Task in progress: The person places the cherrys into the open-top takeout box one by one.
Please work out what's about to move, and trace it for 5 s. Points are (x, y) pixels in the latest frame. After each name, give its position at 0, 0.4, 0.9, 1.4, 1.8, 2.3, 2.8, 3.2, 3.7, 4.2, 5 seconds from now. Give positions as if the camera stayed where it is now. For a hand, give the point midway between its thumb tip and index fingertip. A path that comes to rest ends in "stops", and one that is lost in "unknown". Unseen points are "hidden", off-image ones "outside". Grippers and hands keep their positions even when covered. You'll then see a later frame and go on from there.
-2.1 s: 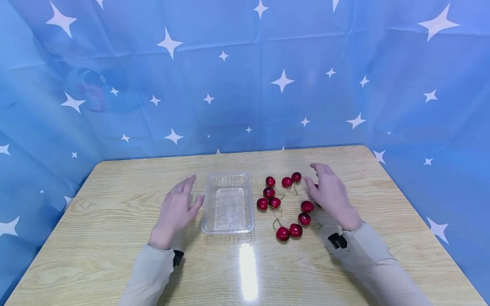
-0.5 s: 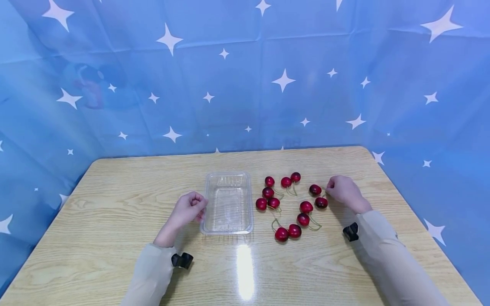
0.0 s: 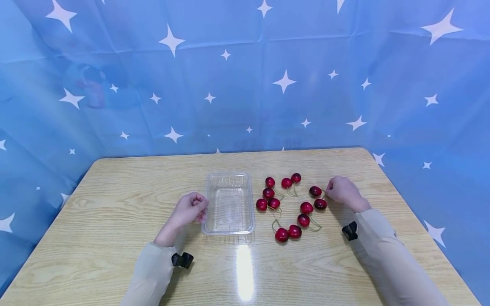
pair of red cherries: (318, 198) (314, 194) (311, 191) (310, 187) (305, 186) (295, 185) (284, 187) (274, 187) (256, 188) (240, 188) (224, 191)
right hand: (335, 193) (335, 189) (335, 185) (333, 181) (327, 179) (317, 177) (305, 178) (294, 179) (276, 179) (260, 178) (243, 180)

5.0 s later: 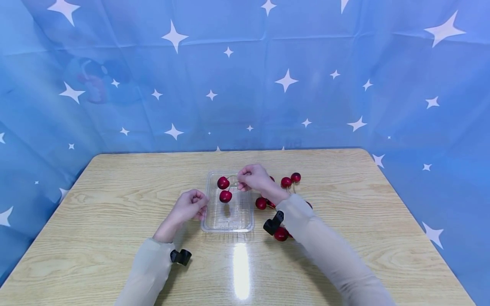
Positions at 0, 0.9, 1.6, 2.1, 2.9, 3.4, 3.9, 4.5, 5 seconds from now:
right hand: (244, 178) (237, 183) (236, 183) (240, 177) (252, 176) (260, 177) (267, 176) (279, 176) (290, 177)

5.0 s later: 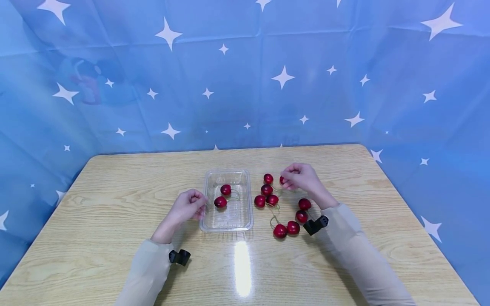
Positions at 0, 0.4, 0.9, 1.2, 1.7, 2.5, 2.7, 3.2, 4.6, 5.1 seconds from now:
pair of red cherries: (283, 180) (283, 180) (283, 180) (283, 180) (289, 177) (289, 175) (289, 173) (287, 171) (270, 166) (262, 167)
right hand: (288, 174) (294, 178) (300, 185) (301, 189) (301, 190) (304, 187) (304, 186) (303, 183) (286, 178) (279, 178)

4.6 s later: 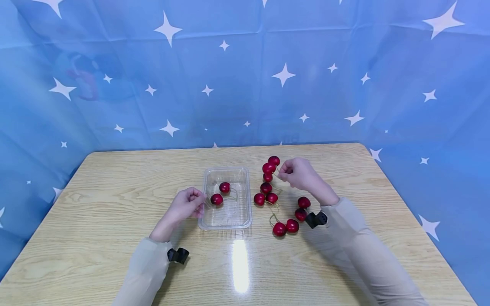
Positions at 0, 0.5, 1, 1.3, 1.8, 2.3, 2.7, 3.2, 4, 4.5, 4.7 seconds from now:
pair of red cherries: (271, 165) (264, 165) (253, 166) (245, 169) (234, 178) (228, 186) (227, 187) (232, 193) stops
right hand: (286, 177) (279, 176) (268, 177) (261, 180) (249, 187) (243, 193) (243, 195) (241, 193) (251, 185) (262, 185) (266, 187)

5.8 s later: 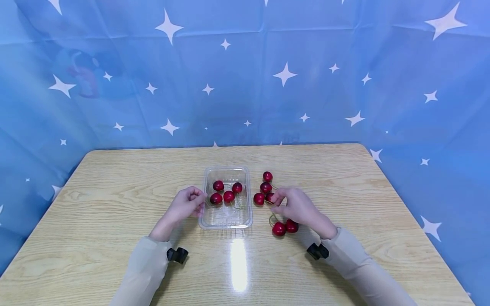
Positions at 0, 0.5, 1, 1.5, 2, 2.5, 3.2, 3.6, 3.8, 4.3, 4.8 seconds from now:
pair of red cherries: (265, 198) (265, 198) (266, 196) (267, 196) (268, 196) (267, 192) (265, 186) (260, 184) (256, 183) (244, 184) (237, 186)
right hand: (279, 208) (279, 207) (279, 202) (283, 197) (284, 194) (284, 191) (285, 184) (280, 182) (275, 181) (263, 182) (255, 183)

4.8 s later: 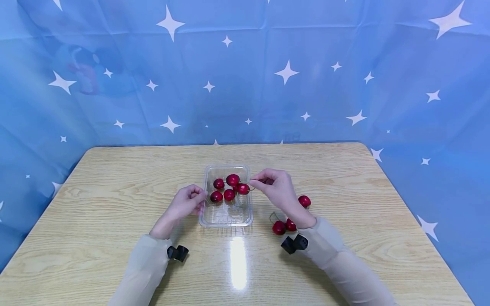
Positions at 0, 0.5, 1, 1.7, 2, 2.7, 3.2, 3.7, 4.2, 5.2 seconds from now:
pair of red cherries: (238, 184) (230, 188) (223, 196) (220, 208) (220, 212) (223, 215) stops
right hand: (256, 182) (247, 185) (241, 192) (235, 202) (233, 207) (235, 207) (247, 194) (265, 187) (280, 186) (302, 188)

